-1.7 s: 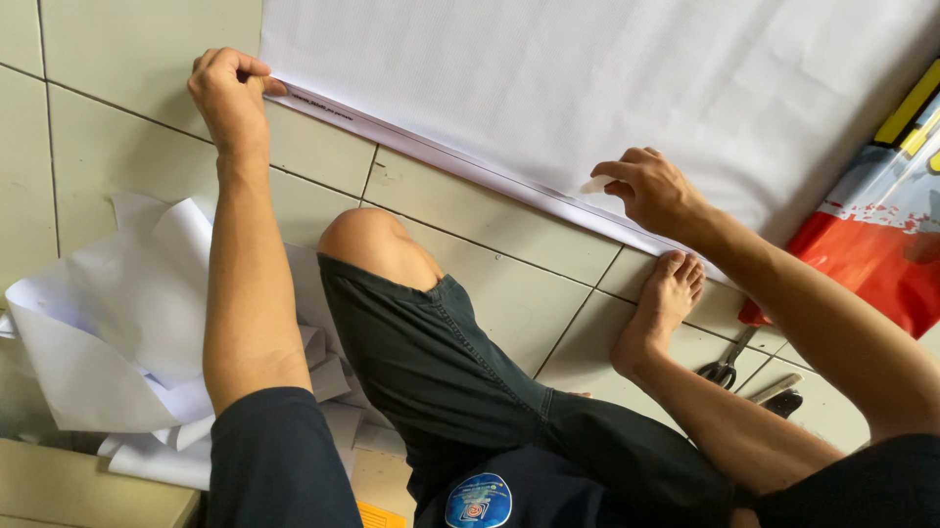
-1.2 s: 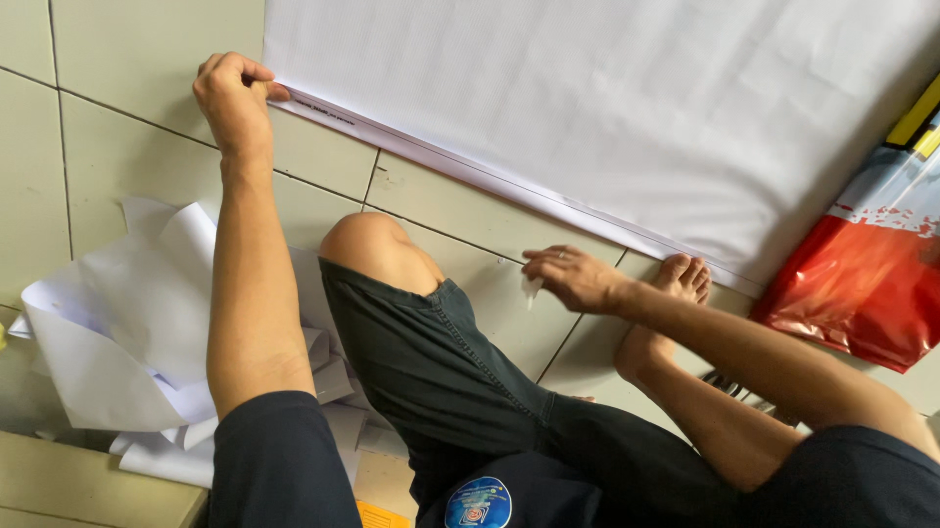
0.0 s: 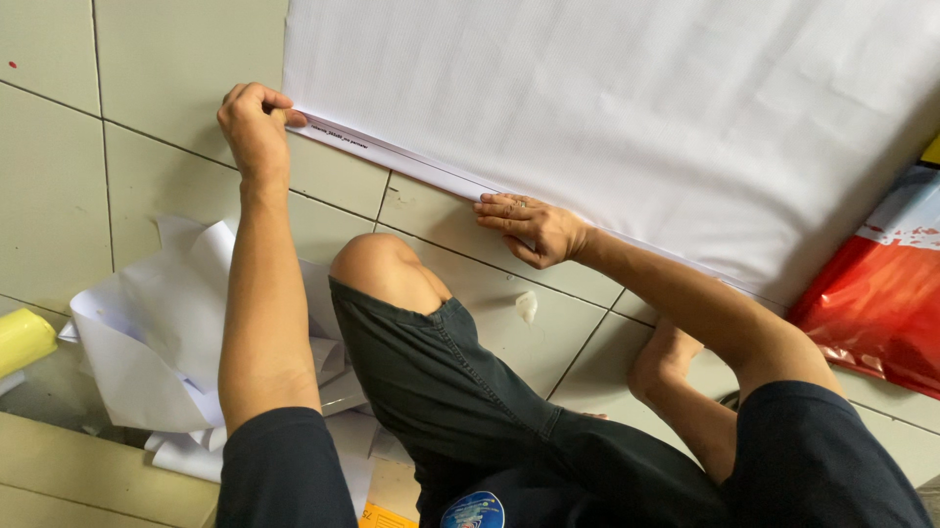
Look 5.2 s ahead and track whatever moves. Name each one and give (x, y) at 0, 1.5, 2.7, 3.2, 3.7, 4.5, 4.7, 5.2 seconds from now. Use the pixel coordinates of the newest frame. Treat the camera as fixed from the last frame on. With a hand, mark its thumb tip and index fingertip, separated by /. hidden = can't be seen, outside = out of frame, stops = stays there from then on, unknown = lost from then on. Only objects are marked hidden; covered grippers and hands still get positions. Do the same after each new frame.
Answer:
printed vinyl banner with white back: (668, 125) (664, 105) (678, 96) stops
left hand: (276, 126)/(288, 108) (285, 122)/(291, 111) (330, 186)/(337, 155) (488, 247)/(501, 218) (490, 227)/(501, 204) (574, 276)/(606, 238) (585, 274)/(604, 233) (655, 289)/(681, 254)
right hand: (507, 237)/(479, 220) (347, 191)/(317, 146) (559, 273)/(540, 231) (564, 276)/(543, 225) (614, 269)/(588, 229) (710, 318)/(722, 283) (693, 303)/(708, 274) (697, 304)/(707, 290)

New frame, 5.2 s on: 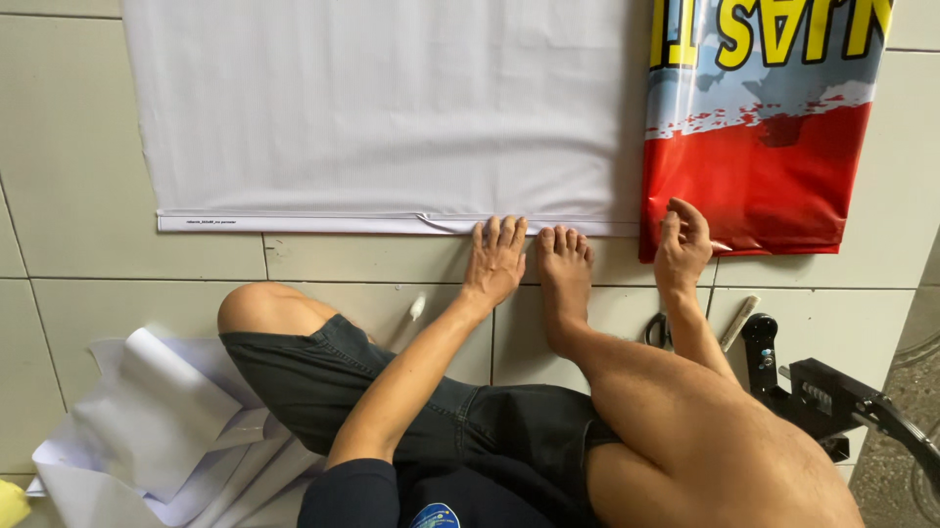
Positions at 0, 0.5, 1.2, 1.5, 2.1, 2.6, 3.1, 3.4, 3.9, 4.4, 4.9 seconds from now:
printed vinyl banner with white back: (507, 110) (512, 124) (507, 136) (506, 129) (499, 126) (499, 93) (424, 84) (385, 88) (390, 86) (477, 83) (477, 80)
left hand: (522, 258)/(524, 220) (527, 243)/(530, 212) (525, 243)/(527, 221) (524, 240)/(527, 219) (522, 239)/(526, 213) (390, 206)/(366, 174) (411, 210)/(364, 166) (409, 216)/(366, 170) (393, 213)/(380, 174) (348, 184)/(299, 166) (330, 163)/(255, 158)
right hand: (545, 252)/(545, 237) (552, 250)/(553, 235) (553, 247)/(555, 243) (550, 247)/(553, 251) (549, 243)/(553, 240) (548, 250)/(550, 236) (626, 202)/(643, 197) (514, 248)/(511, 190) (573, 184)/(598, 185) (729, 140)/(767, 138) (638, 152)/(652, 171)

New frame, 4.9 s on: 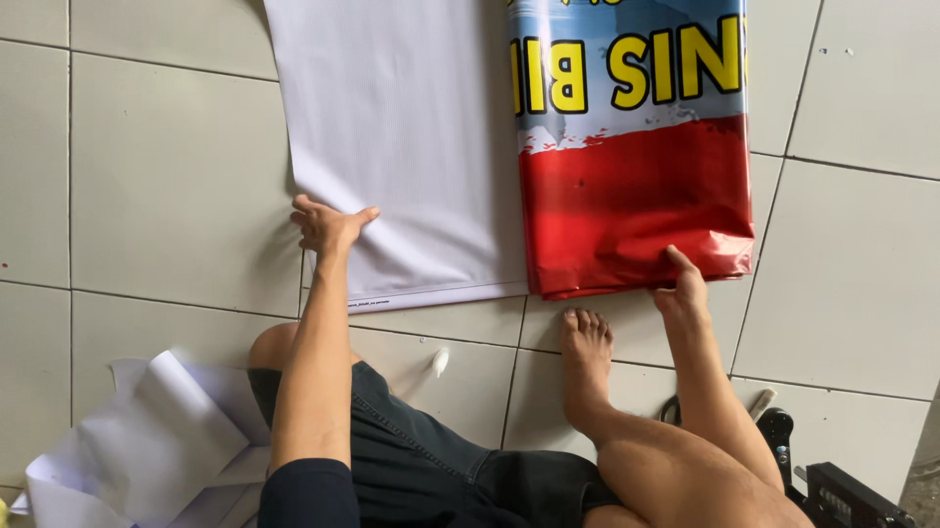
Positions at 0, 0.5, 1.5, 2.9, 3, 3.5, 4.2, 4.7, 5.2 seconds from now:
printed vinyl banner with white back: (514, 147) (514, 145) (624, 155) (432, 188) (431, 185) (429, 188) (426, 191) (431, 196) (433, 201)
left hand: (376, 212)/(308, 200) (383, 197)/(327, 198) (355, 191)/(396, 174) (210, 288)/(202, 284) (213, 288)/(203, 284) (475, 311)/(488, 291) (441, 299)/(453, 297) (279, 286)/(292, 265) (233, 309)/(200, 261)
right hand: (666, 235)/(677, 252) (653, 238)/(683, 239) (773, 239)/(784, 226) (665, 272)/(687, 261) (674, 275)/(686, 268) (670, 341)/(646, 303) (647, 316)/(642, 308) (659, 314)/(650, 310) (662, 324)/(654, 317)

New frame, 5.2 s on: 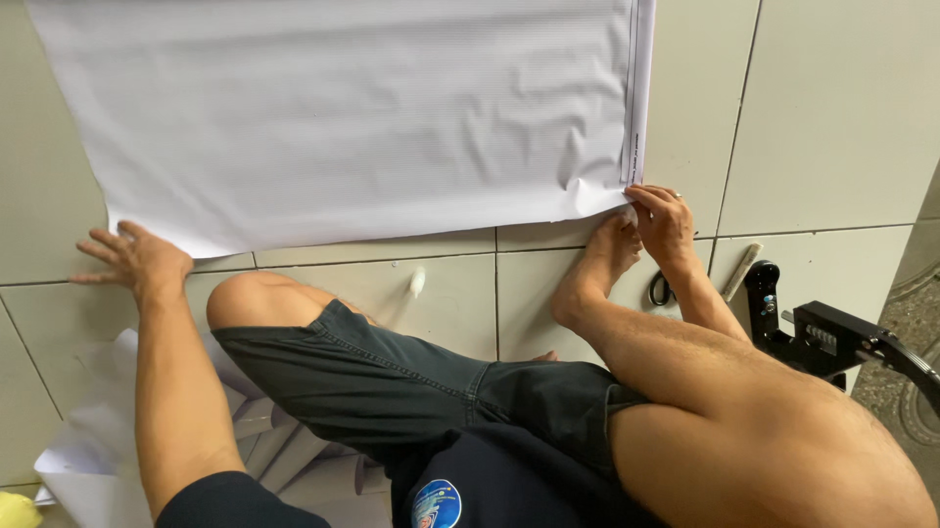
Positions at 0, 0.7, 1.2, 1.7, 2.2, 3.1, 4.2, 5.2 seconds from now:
printed vinyl banner with white back: (360, 103) (354, 90) (364, 82) (363, 83) (357, 85) (350, 89) (356, 109) (366, 128)
left hand: (174, 271)/(116, 225) (476, 214)/(480, 207) (454, 188)/(431, 191) (454, 190)/(428, 193) (451, 187)/(428, 190) (451, 188)/(428, 187) (440, 198)/(425, 196) (437, 201)/(424, 196)
right hand: (636, 197)/(627, 192) (627, 182)/(624, 182) (626, 180)/(632, 176) (626, 181)/(631, 175) (634, 184)/(631, 174) (623, 179)/(629, 174) (629, 220)/(620, 195) (463, 240)/(440, 214)

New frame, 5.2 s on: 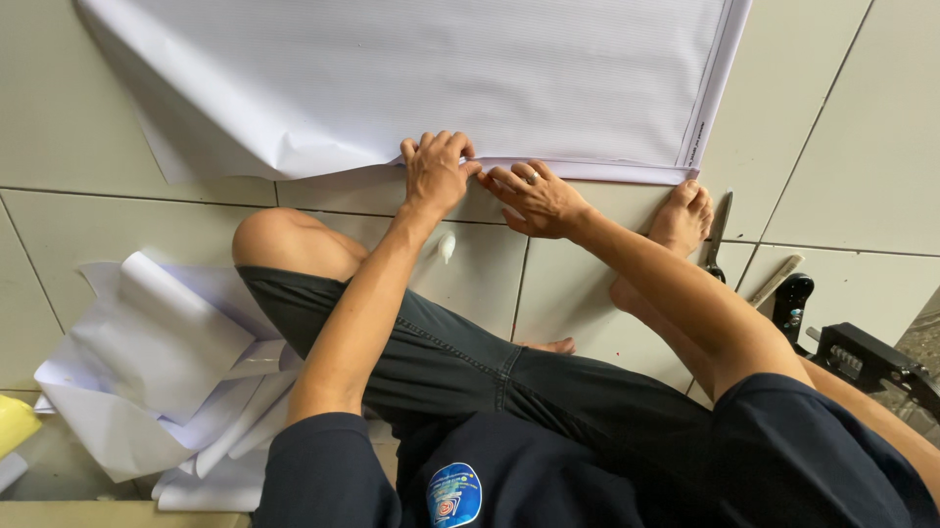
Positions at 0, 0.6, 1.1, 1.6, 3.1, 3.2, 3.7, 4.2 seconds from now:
small white glue bottle: (446, 246) (446, 246) (446, 246) (446, 246) (501, 159) (504, 157) (512, 155) hidden
left hand: (481, 166)/(468, 158) (473, 173)/(460, 166) (465, 172)/(451, 168) (463, 164)/(460, 151) (468, 157)/(456, 160) stops
right hand: (503, 211)/(485, 180) (511, 204)/(496, 181) (500, 208)/(484, 182) (480, 251)/(459, 214) (507, 166)/(503, 150) (507, 164)/(505, 148) (502, 163)/(496, 157) (515, 165)/(508, 160)

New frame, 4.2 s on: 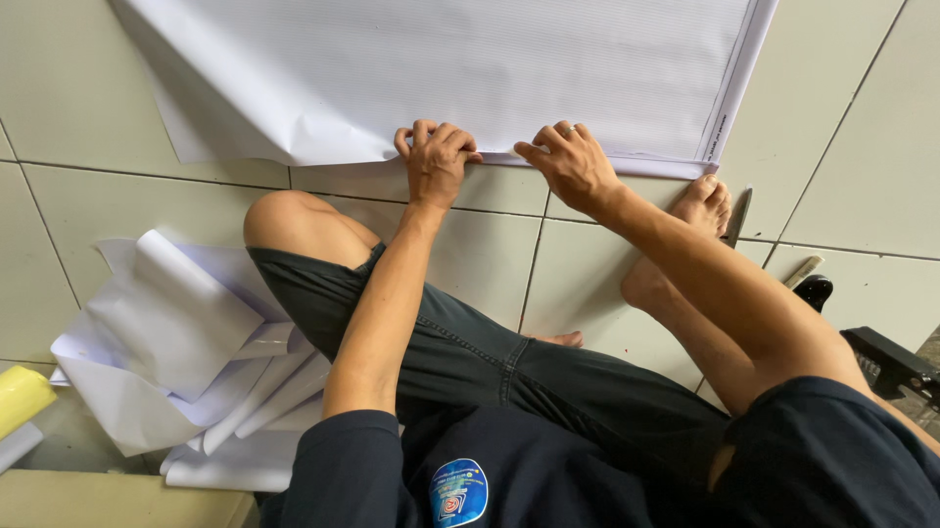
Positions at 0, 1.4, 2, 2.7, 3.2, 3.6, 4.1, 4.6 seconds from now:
printed vinyl banner with white back: (444, 67) (430, 66) (427, 61) (430, 54) (428, 58) (429, 60) (427, 64) (431, 58)
left hand: (481, 152)/(469, 152) (479, 145)/(468, 149) (476, 146)/(466, 146) (471, 145)/(466, 144) (470, 145)/(466, 146) (473, 148)/(466, 146) (481, 153)/(478, 154) (481, 192)/(509, 160)
right hand: (529, 156)/(522, 151) (756, 144)/(752, 129) (717, 173)/(734, 189) (705, 163)/(717, 168) (653, 204)/(639, 170) (562, 204)/(548, 168) (504, 200)/(495, 164) (612, 199)/(600, 168)

